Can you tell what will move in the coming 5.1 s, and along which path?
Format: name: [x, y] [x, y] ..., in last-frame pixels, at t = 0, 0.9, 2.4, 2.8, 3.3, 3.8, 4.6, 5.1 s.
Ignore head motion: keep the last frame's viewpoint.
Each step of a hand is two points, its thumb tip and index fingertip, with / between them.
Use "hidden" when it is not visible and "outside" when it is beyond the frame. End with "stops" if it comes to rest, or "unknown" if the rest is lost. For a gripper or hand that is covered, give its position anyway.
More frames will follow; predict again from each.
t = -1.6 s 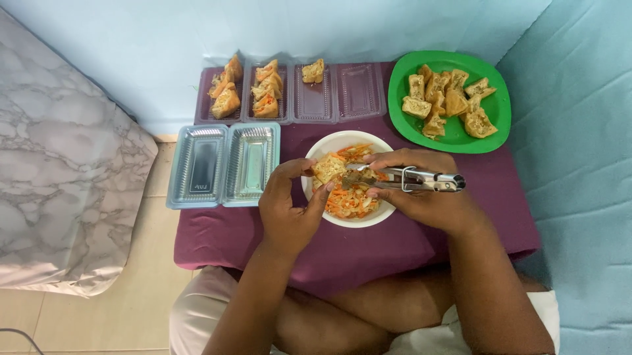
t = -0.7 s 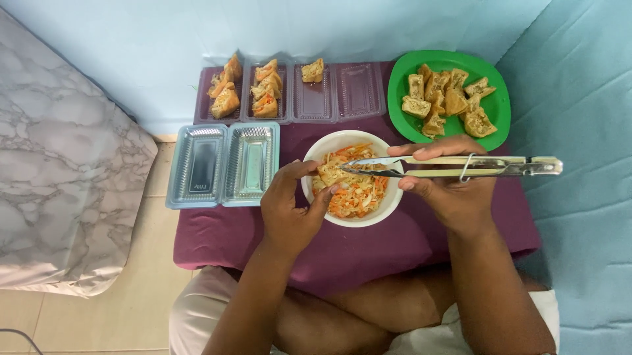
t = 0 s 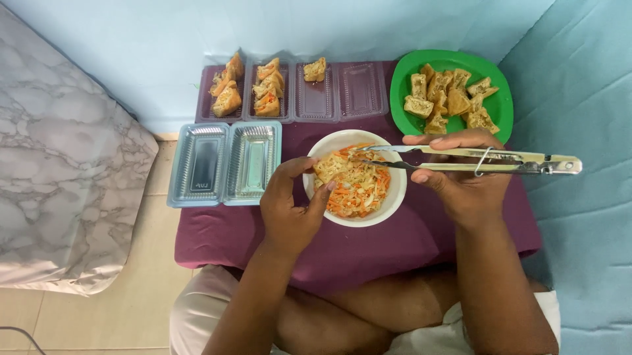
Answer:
metal kitchen tongs: [462, 160] [392, 179] [444, 170] [447, 172] [455, 161] [433, 153] [401, 158] [401, 158]
fried tofu piece: [330, 169] [324, 167] [331, 174] [331, 174] [334, 170] [334, 172] [328, 191] [326, 193]
left hand: [331, 182]/[312, 162] [325, 178]/[305, 161] [336, 187]/[315, 164] [335, 187]/[315, 163] [333, 186]/[317, 162] [334, 187]/[315, 164] [329, 201]/[308, 185] [330, 204]/[307, 186]
right hand: [411, 172]/[440, 148] [364, 186]/[370, 171] [399, 194]/[421, 161] [399, 195]/[422, 161] [399, 175]/[430, 150] [391, 158]/[426, 123] [401, 155]/[393, 144] [406, 151]/[389, 141]

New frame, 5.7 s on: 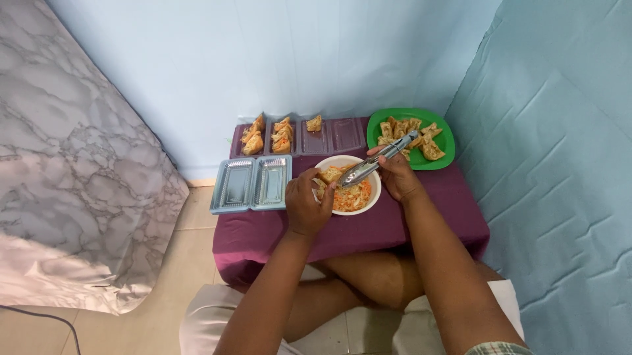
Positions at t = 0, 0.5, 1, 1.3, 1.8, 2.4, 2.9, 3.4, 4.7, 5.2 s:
metal kitchen tongs: [376, 161] [376, 161] [380, 158] [396, 151] [389, 156] [373, 166] [400, 160] [395, 160] [407, 159] [393, 166]
fried tofu piece: [329, 176] [328, 176] [327, 174] [324, 168] [322, 165] [318, 164] [330, 172] [332, 175] stops
left hand: [332, 183]/[318, 171] [331, 183]/[317, 171] [330, 181]/[316, 170] [326, 176]/[312, 165] [325, 174]/[310, 161] [322, 172]/[306, 162] [332, 181]/[319, 167] [337, 182]/[325, 168] [332, 182]/[322, 167] [335, 183]/[327, 171]
right hand: [378, 154]/[368, 152] [378, 156]/[368, 153] [381, 155]/[373, 151] [386, 154]/[387, 145] [364, 172]/[368, 154] [352, 181]/[354, 164] [380, 167]/[388, 155] [370, 170]/[381, 153] [384, 163]/[395, 153] [371, 174]/[380, 161]

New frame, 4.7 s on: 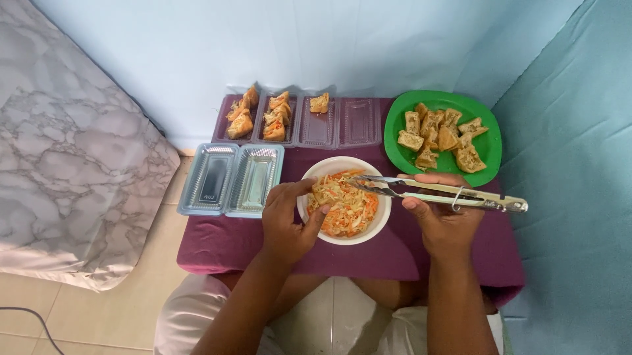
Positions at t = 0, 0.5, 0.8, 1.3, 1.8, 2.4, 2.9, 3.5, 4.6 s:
metal kitchen tongs: [434, 192] [412, 199] [427, 195] [405, 213] [421, 208] [439, 198] [393, 209] [418, 197] [431, 195]
right hand: [399, 195]/[418, 178] [378, 206]/[394, 187] [394, 202]/[413, 179] [371, 223]/[387, 204] [381, 212]/[401, 196] [400, 204]/[417, 185] [357, 218]/[362, 204] [382, 202]/[396, 189] [400, 193]/[415, 184]

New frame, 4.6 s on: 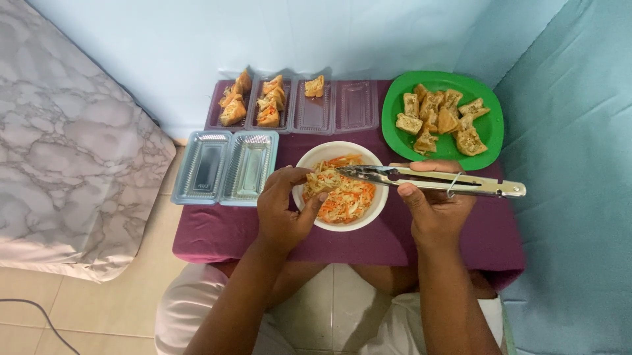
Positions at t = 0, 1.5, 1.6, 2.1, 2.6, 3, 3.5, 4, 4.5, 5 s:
metal kitchen tongs: [431, 180] [414, 202] [414, 199] [419, 198] [433, 178] [393, 189] [382, 199] [424, 181] [413, 185] [408, 194]
right hand: [398, 179]/[414, 169] [377, 207]/[397, 193] [376, 204]/[396, 189] [377, 199]/[397, 184] [396, 184]/[418, 164] [354, 197]/[369, 178] [353, 210]/[361, 189] [385, 183]/[400, 171] [376, 192]/[396, 171] [372, 200]/[390, 183]

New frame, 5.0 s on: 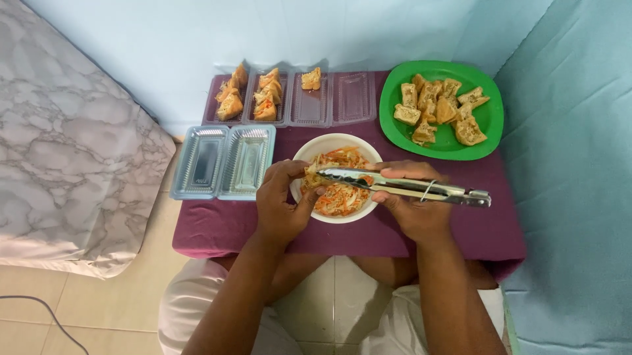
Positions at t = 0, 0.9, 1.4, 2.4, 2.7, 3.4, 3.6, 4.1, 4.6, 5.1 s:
metal kitchen tongs: [403, 186] [413, 185] [404, 190] [394, 155] [391, 160] stops
right hand: [367, 193]/[385, 175] [376, 186]/[394, 169] [365, 195]/[384, 178] [392, 151]/[392, 143] [385, 154]/[385, 144] [378, 164]/[384, 144] stops

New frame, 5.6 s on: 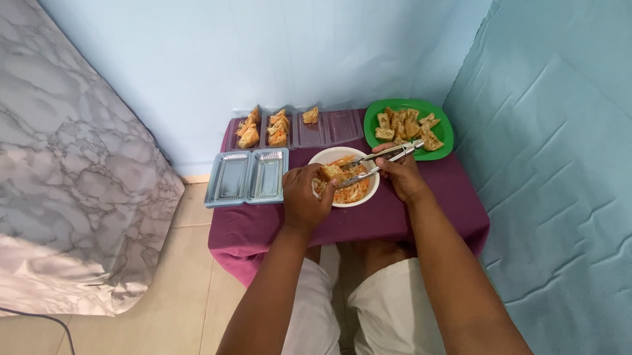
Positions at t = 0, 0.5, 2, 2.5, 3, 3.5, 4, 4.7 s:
metal kitchen tongs: [380, 161] [380, 162] [378, 161] [378, 159] [378, 157] [378, 155] [378, 156] [382, 144]
right hand: [375, 160]/[375, 150] [374, 160]/[374, 150] [373, 159]/[373, 150] [367, 168]/[370, 149] [365, 170]/[370, 148] [373, 161]/[375, 146] [374, 162]/[374, 147] [368, 160]/[376, 138]

